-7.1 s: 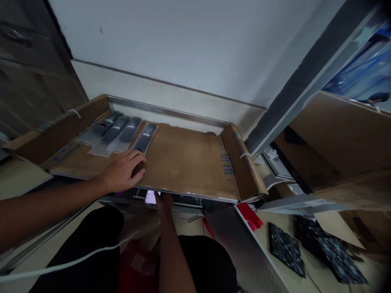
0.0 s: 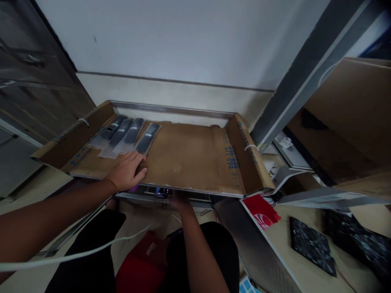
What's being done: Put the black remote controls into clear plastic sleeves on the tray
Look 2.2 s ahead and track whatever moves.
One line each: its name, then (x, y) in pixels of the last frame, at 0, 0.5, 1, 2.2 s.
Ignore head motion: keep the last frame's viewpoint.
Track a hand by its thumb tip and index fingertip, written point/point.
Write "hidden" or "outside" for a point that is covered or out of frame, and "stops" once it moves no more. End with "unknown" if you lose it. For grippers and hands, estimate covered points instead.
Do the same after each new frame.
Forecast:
black remote control: (147, 139) (149, 137) (111, 166) (111, 220)
clear plastic sleeve: (146, 142) (146, 146) (112, 174) (114, 227)
left hand: (145, 169)/(146, 163) (155, 143)/(146, 143) (126, 183)/(121, 179) (90, 200)/(93, 213)
right hand: (170, 198)/(169, 187) (168, 186)/(167, 182) unknown

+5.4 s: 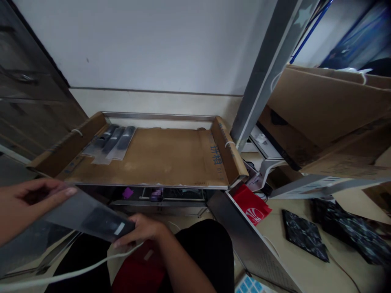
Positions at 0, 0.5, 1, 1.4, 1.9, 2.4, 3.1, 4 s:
black remote control: (111, 225) (118, 220) (201, 148) (208, 146) (204, 146) (208, 144) stops
clear plastic sleeve: (84, 214) (117, 188) (139, 170) (138, 167) (139, 169) (139, 170) (140, 170) (146, 154)
right hand: (111, 253)/(119, 241) (126, 247)/(129, 233) (193, 159)/(200, 154) (206, 155)/(212, 146) (207, 156)/(206, 149) (209, 155)/(204, 153) (197, 153)/(197, 148) (165, 163)/(166, 156)

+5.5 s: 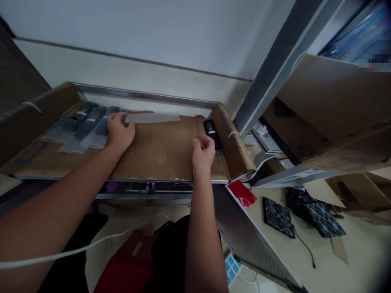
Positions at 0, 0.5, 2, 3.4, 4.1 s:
clear plastic sleeve: (150, 118) (152, 116) (150, 116) (141, 129) (139, 132)
left hand: (133, 122)/(131, 117) (144, 126)/(142, 126) (138, 125)/(141, 120) (133, 124)/(133, 117) unknown
right hand: (197, 139)/(202, 136) (194, 139)/(197, 137) (188, 140)/(188, 139) stops

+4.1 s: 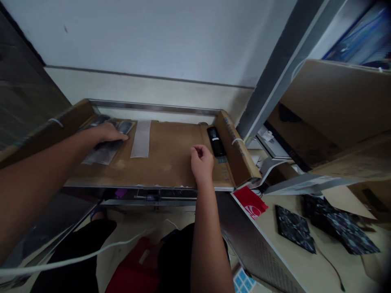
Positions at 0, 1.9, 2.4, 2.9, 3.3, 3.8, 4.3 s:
black remote control: hidden (193, 139) (192, 140) (192, 140) (202, 142) (204, 141) (205, 140)
clear plastic sleeve: hidden (195, 121) (195, 121) (125, 115) (130, 135) (133, 138) (134, 138)
right hand: (193, 148)/(192, 148) (187, 155)/(190, 152) (188, 155)/(192, 148) (195, 153)/(198, 140) (203, 151)/(199, 142) (201, 152)/(197, 148) (201, 152)/(195, 145)

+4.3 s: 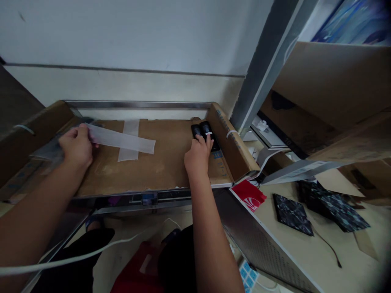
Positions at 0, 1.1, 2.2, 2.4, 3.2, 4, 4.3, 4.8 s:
clear plastic sleeve: (129, 141) (129, 141) (129, 141) (129, 141) (122, 147) (131, 144) stops
clear plastic sleeve: (120, 140) (146, 137) (134, 148) (135, 149) (134, 150) (132, 144) stops
black remote control: (81, 140) (81, 140) (81, 140) (81, 140) (81, 140) (81, 140) (80, 140) (83, 154)
clear plastic sleeve: (73, 149) (73, 149) (73, 149) (73, 149) (73, 149) (73, 149) (67, 153) (74, 164)
left hand: (86, 126)/(91, 134) (115, 119)/(117, 120) (121, 135)/(120, 134) (124, 135)/(122, 135) (126, 138)/(125, 136) (119, 137)/(122, 140) (108, 138)/(98, 127) (104, 144)/(89, 142)
right hand: (195, 148)/(188, 141) (176, 145)/(177, 152) (152, 154)/(150, 150) (152, 151)/(153, 148) (133, 178)/(139, 157) (124, 168)/(134, 153) (158, 154)/(156, 151) (168, 161)/(166, 160)

